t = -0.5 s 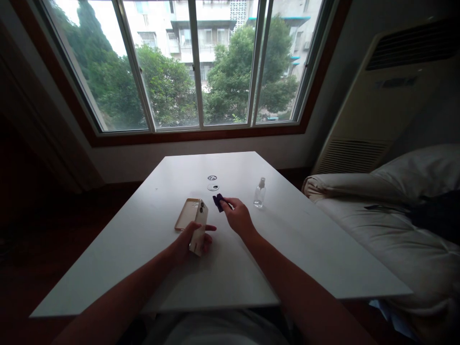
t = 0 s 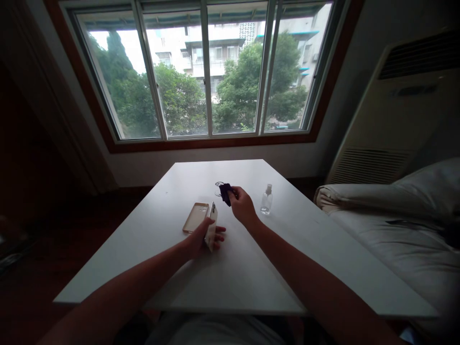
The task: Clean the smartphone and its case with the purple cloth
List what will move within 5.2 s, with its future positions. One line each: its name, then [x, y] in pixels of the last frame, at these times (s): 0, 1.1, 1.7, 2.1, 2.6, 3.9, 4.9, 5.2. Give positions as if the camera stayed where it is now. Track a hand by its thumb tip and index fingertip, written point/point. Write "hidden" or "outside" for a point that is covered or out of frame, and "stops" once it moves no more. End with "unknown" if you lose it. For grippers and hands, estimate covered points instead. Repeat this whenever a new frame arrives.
purple cloth: [226, 194] [214, 213] [214, 212] [218, 209] [216, 211] stops
left hand: [214, 219]/[225, 229] [221, 222]/[222, 227] [222, 222]/[222, 226] [223, 223]/[224, 220] [222, 223]/[223, 222] [223, 223]/[223, 222] [223, 223]/[225, 221] [222, 227]/[225, 220]
right hand: [229, 192]/[227, 189] [219, 219]/[213, 215] [219, 219]/[210, 215] [224, 215]/[213, 208] [223, 215]/[213, 205] [221, 213]/[213, 206] [220, 217]/[210, 211] [224, 214]/[214, 205]

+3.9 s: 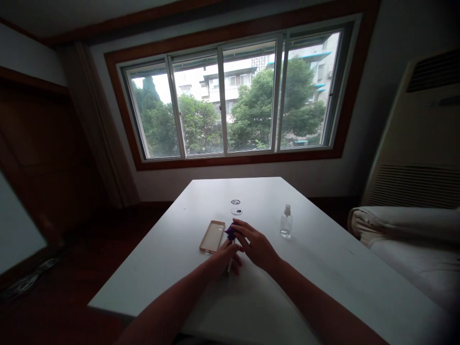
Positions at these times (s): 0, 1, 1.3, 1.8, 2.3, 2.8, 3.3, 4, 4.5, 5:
right hand: [238, 234]/[230, 227] [237, 238]/[227, 231] [240, 235]/[231, 226] [234, 244]/[225, 236] [238, 239]/[228, 233] [240, 236]/[230, 227] [238, 243]/[228, 235] stops

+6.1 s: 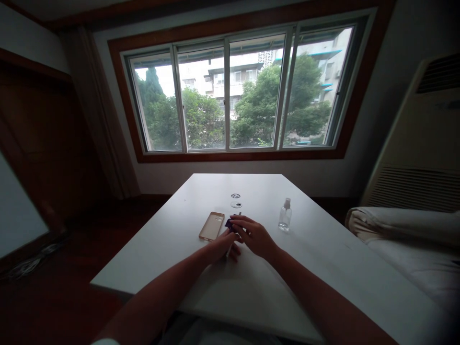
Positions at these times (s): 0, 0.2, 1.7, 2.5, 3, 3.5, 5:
purple cloth: [231, 225] [234, 222] [236, 215] [238, 215] stops
right hand: [237, 227]/[229, 222] [240, 224]/[232, 217] [239, 223]/[235, 210] [240, 223]/[237, 208] [241, 221]/[238, 208] [242, 219]/[238, 211] [241, 220]/[237, 218]

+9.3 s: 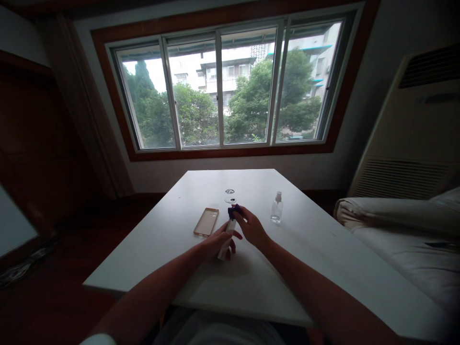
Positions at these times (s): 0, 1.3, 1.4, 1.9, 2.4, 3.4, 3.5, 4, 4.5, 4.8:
cream smartphone with black screen: [226, 237] [231, 229] [228, 227] [223, 222] [228, 234] [227, 234] [228, 233] [225, 228] [217, 223] [216, 222]
purple cloth: [234, 211] [229, 212] [227, 214] [220, 225] [228, 213] [224, 218] [225, 216] [227, 217] [216, 229] [215, 229]
left hand: [233, 234]/[239, 229] [225, 216]/[238, 218] [222, 213]/[235, 216] [210, 208]/[232, 215] [216, 213]/[238, 226] [217, 211]/[237, 221] [216, 212]/[237, 222] [214, 209]/[233, 216] [206, 206]/[228, 214] [204, 207]/[226, 214]
right hand: [235, 213]/[233, 207] [228, 221]/[225, 207] [225, 225]/[221, 210] [223, 235]/[212, 222] [227, 223]/[222, 207] [225, 228]/[217, 213] [225, 227]/[218, 212] [226, 225]/[222, 212] [221, 240]/[210, 227] [219, 241]/[209, 230]

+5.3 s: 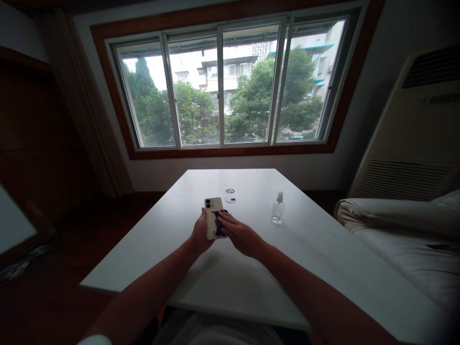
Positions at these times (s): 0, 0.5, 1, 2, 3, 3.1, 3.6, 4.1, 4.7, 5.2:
cream smartphone with black screen: [216, 218] [228, 232] [222, 227] [229, 237] [225, 231] [223, 230] [228, 234] [228, 231] [217, 225] [225, 229]
purple cloth: [221, 222] [228, 211] [230, 218] [237, 214] [234, 218] [231, 222] [232, 222] [233, 222] [228, 232] [231, 228]
left hand: [208, 207]/[225, 210] [221, 214]/[230, 221] [215, 211]/[225, 216] [225, 217]/[232, 230] [217, 213]/[226, 224] [214, 212]/[224, 222] [221, 214]/[230, 222] [219, 214]/[229, 221] [209, 211]/[217, 217] [216, 214]/[224, 220]
right hand: [225, 230]/[217, 216] [230, 217]/[229, 204] [229, 219]/[228, 208] [236, 209]/[239, 204] [230, 216]/[234, 209] [228, 219]/[232, 211] [230, 218]/[235, 210] [230, 218]/[234, 213] [225, 229]/[225, 219] [227, 223]/[231, 215]

